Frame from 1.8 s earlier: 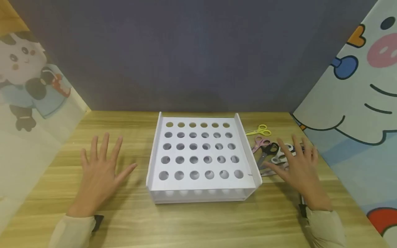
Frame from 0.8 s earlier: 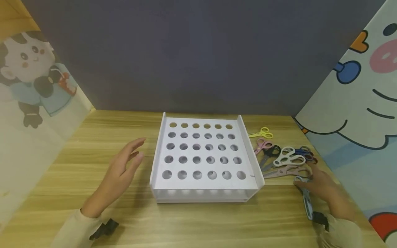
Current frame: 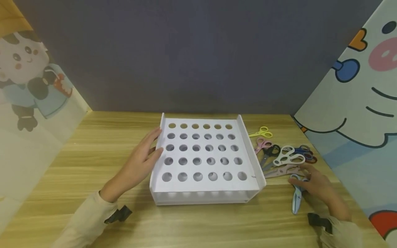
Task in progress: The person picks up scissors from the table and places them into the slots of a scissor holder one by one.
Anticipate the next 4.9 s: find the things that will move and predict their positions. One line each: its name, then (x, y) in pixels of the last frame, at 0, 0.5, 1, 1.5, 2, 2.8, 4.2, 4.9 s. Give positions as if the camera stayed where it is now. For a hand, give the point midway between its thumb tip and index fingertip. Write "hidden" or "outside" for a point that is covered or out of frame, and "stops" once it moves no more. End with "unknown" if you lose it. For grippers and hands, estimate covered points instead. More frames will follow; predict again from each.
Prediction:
small light blue scissors: (298, 191) (299, 191) (301, 186) (293, 170) (284, 149) (265, 113) (233, 124) (228, 121)
right hand: (299, 173) (299, 174) (302, 173) (301, 159) (290, 145) (273, 106) (241, 119) (239, 117)

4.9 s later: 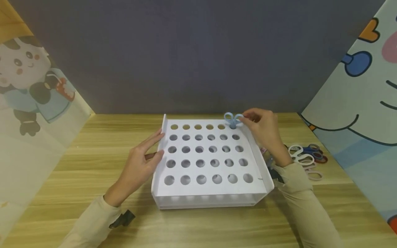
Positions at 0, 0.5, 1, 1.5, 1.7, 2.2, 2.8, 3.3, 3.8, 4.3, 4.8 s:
small pink scissors: (267, 146) (267, 146) (267, 146) (267, 146) (267, 146) (266, 146) (266, 147) (268, 148) (272, 148) (272, 145) (274, 140)
right hand: (244, 117) (247, 122) (259, 119) (268, 126) (270, 129) (272, 140) (271, 146) (272, 147) (273, 143) (275, 136) (276, 129)

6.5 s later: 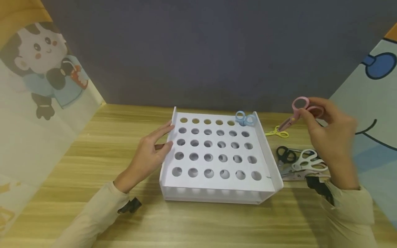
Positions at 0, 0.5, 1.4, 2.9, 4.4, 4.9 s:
small pink scissors: (297, 114) (284, 109) (240, 99) (221, 119) stops
right hand: (306, 106) (293, 101) (243, 93) (235, 115) (288, 129) (285, 146)

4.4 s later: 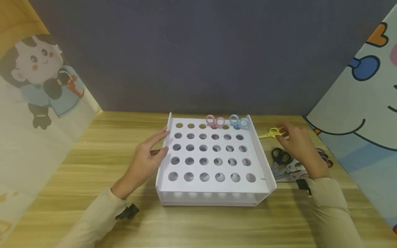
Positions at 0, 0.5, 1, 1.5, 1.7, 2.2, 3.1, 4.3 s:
black-handled scissors: (279, 158) (279, 158) (277, 157) (277, 158) (277, 158) (274, 159) (277, 152) (278, 140)
right hand: (280, 131) (279, 148) (280, 151) (284, 153) (284, 153) (285, 153) (286, 141) (287, 131)

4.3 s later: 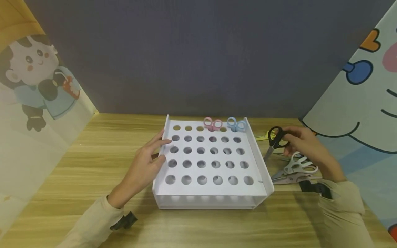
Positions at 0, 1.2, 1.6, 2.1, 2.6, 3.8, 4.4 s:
black-handled scissors: (275, 142) (289, 123) (285, 121) (266, 119) (241, 109) (194, 102) (187, 117)
right hand: (284, 133) (308, 114) (309, 113) (287, 110) (258, 98) (196, 90) (187, 110)

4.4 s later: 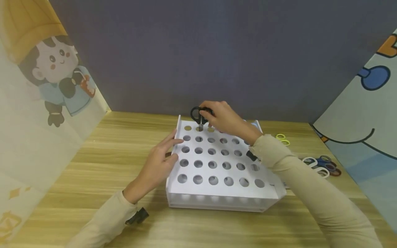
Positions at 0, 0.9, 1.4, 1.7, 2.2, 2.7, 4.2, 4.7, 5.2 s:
large dusty pink scissors: (305, 186) (305, 186) (305, 186) (305, 186) (305, 186) (305, 186) (311, 183) (310, 181) (316, 176)
right hand: (200, 111) (214, 119) (243, 119) (262, 126) (285, 138) (300, 154) (330, 184) (327, 190) (330, 182)

